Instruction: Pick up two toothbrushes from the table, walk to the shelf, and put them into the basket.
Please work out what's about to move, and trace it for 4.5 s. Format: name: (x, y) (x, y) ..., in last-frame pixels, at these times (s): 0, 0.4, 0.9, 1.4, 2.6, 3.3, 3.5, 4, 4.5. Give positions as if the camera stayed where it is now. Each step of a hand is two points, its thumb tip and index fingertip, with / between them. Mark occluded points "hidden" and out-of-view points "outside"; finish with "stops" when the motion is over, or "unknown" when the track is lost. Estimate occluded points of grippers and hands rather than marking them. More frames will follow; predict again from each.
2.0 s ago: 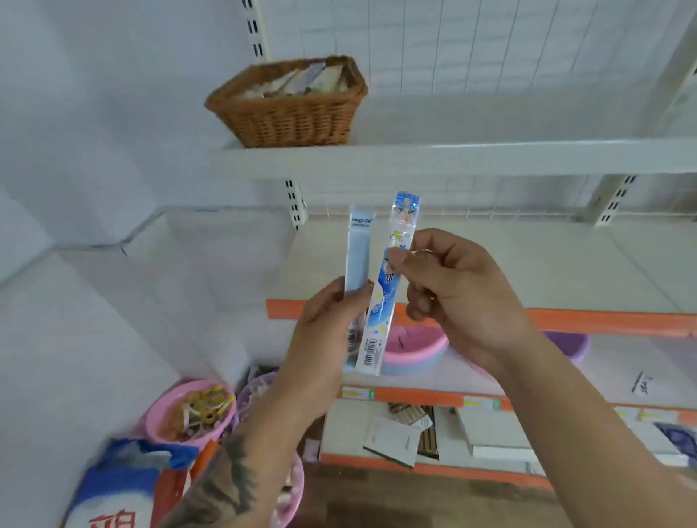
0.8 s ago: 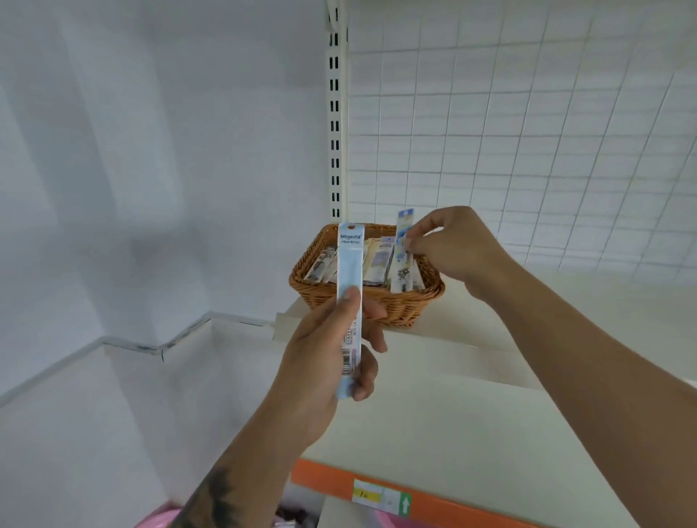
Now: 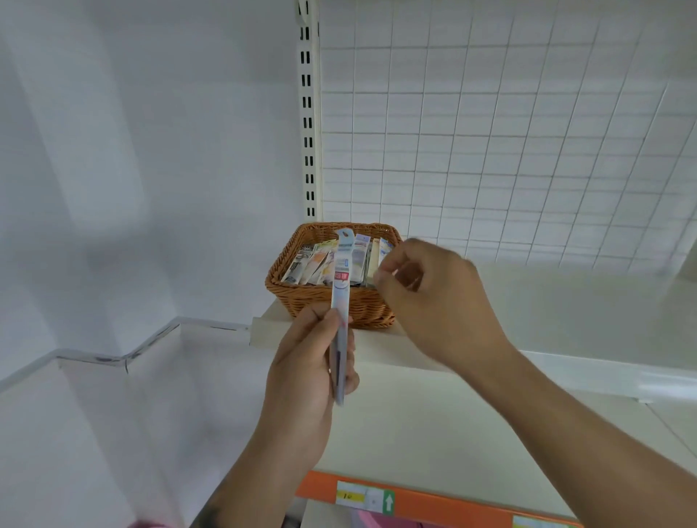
light blue toothbrush pack: (341, 314) (345, 306) (365, 253) (349, 263) hidden hidden hidden hidden hidden
left hand: (336, 314)/(347, 322) (335, 312)/(346, 301) (332, 392)/(319, 338) (326, 399)/(312, 339) unknown
right hand: (383, 272)/(385, 278) (343, 339)/(351, 312) (365, 231)/(359, 237) (357, 245)/(353, 247) outside unknown

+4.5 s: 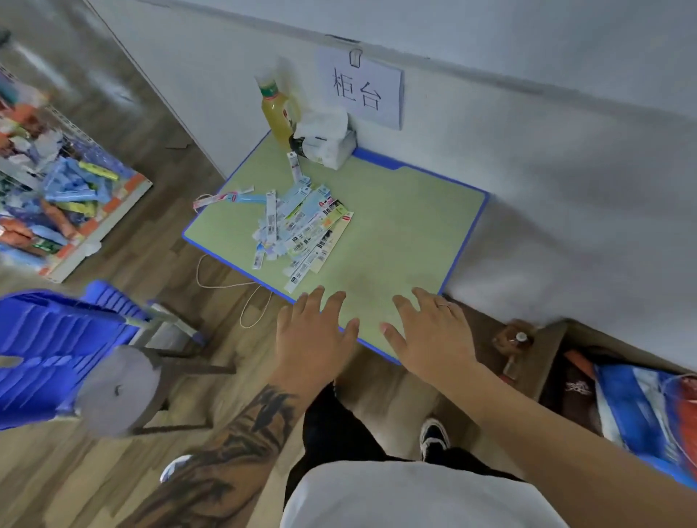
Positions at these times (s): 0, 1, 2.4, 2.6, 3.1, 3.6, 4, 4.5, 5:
green toothbrush pack: (328, 223) (328, 223) outside outside outside hidden hidden hidden hidden
pale yellow toothbrush pack: (332, 242) (337, 237) outside outside hidden hidden hidden hidden hidden
left hand: (354, 315)/(341, 286) (315, 232)/(307, 232) outside outside outside unknown
right hand: (386, 325)/(398, 302) (332, 244)/(342, 254) outside outside outside unknown

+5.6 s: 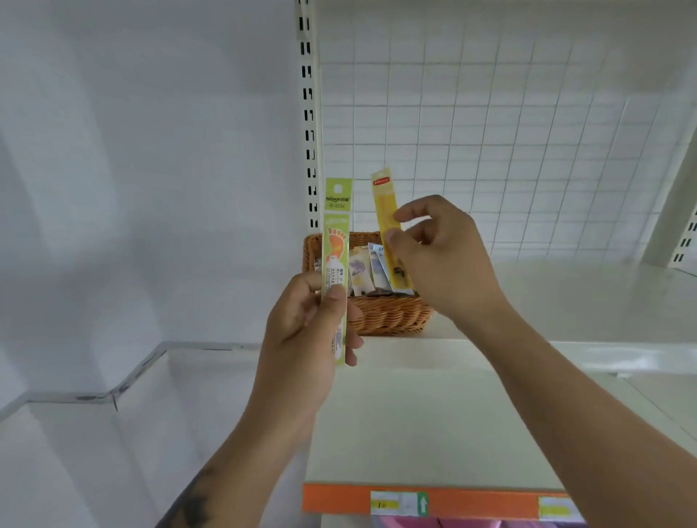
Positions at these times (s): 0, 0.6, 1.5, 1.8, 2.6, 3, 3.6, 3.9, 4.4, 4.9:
green toothbrush pack: (337, 270) (289, 280) (314, 236) (323, 273) (334, 281) hidden hidden hidden hidden hidden
pale yellow toothbrush pack: (391, 231) (351, 270) hidden hidden (350, 279) hidden hidden hidden hidden hidden
left hand: (338, 289)/(350, 289) (271, 286)/(314, 307) (301, 340)/(300, 318) (317, 376)/(296, 327) (330, 451)/(301, 396) outside unknown
right hand: (395, 228)/(397, 219) (363, 249)/(356, 252) (332, 244)/(321, 243) (339, 275)/(330, 267) (374, 436)/(381, 394) outside unknown

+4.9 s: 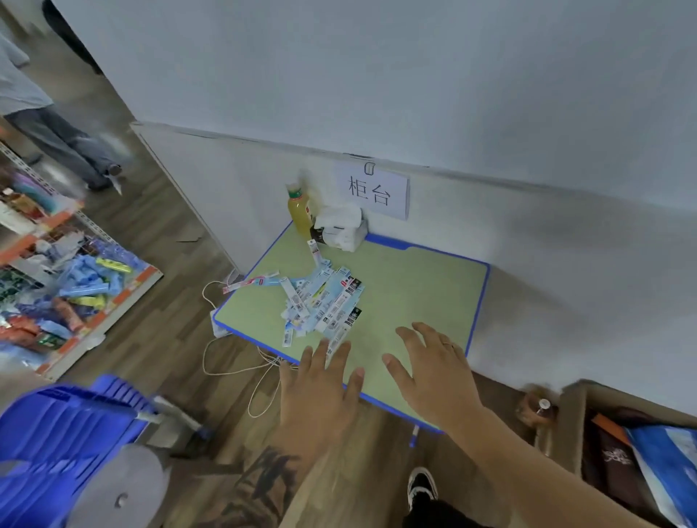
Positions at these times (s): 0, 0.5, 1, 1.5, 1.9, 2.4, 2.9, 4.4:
black and white toothbrush pack: (342, 331) (342, 331) (343, 340) (360, 347) (405, 401) outside outside hidden
black and white toothbrush pack: (339, 304) (339, 304) (343, 306) (356, 304) (403, 353) outside outside hidden
left hand: (358, 366)/(345, 333) (334, 322)/(330, 311) (341, 304)/(329, 302) (352, 303)/(346, 302) (396, 356)/(394, 346) outside outside unknown
right hand: (388, 354)/(399, 329) (366, 328)/(378, 333) (344, 332)/(353, 340) (362, 347)/(363, 347) (407, 390)/(410, 394) outside outside unknown

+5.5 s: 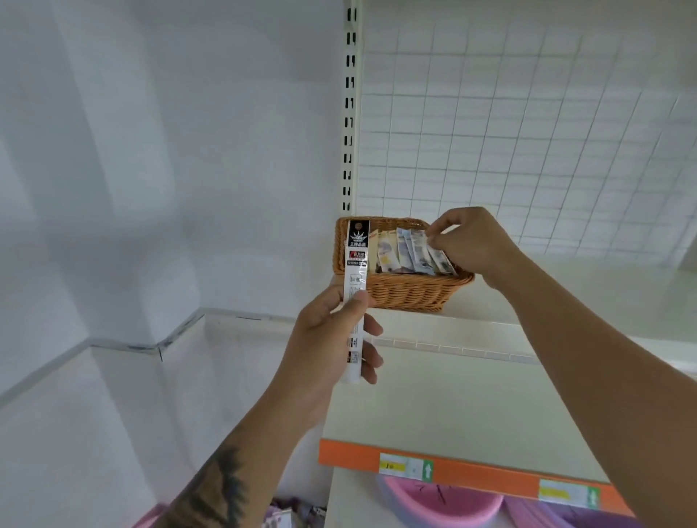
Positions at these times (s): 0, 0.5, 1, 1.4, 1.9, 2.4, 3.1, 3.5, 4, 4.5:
black and white toothbrush pack: (355, 299) (380, 312) (400, 290) (406, 211) (401, 250) (401, 250) hidden hidden hidden hidden
left hand: (362, 295)/(373, 296) (365, 291)/(405, 317) (389, 295)/(418, 295) (378, 363)/(372, 318) (377, 386)/(367, 322) (357, 441)/(341, 377) unknown
right hand: (435, 236)/(429, 237) (422, 305)/(418, 303) (407, 322)/(412, 304) (414, 208)/(406, 211) (409, 268)/(411, 269) (409, 423)/(413, 388) unknown

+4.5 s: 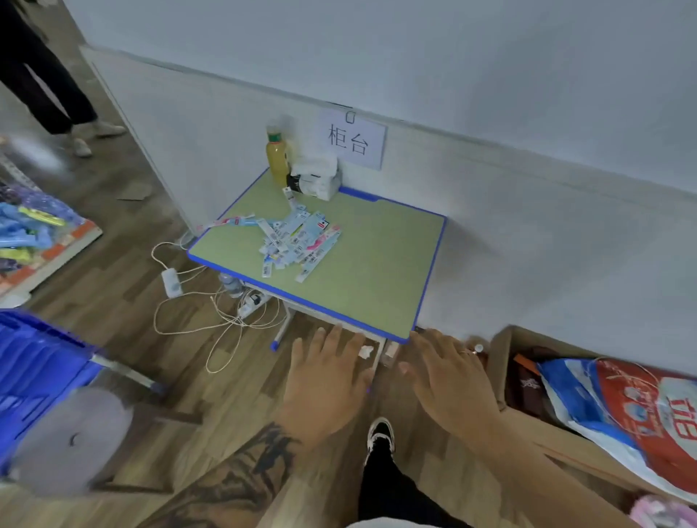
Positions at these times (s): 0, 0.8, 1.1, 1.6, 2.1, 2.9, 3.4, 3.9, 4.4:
light blue toothbrush pack with dark lettering: (318, 256) (318, 256) (318, 256) (324, 256) (332, 249) (458, 371) outside outside outside
light blue toothbrush pack with red logo: (308, 240) (308, 240) (308, 240) (312, 243) (313, 239) (430, 362) outside outside outside
left hand: (369, 367)/(359, 330) (329, 265)/(323, 248) (308, 241)/(306, 234) (311, 238)/(298, 234) (310, 230)/(302, 233) (431, 360)/(439, 354) outside outside outside
right hand: (406, 363)/(414, 340) (358, 277)/(369, 282) (332, 251)/(341, 264) (325, 249)/(330, 257) (333, 246)/(331, 250) (458, 374)/(465, 377) outside outside outside

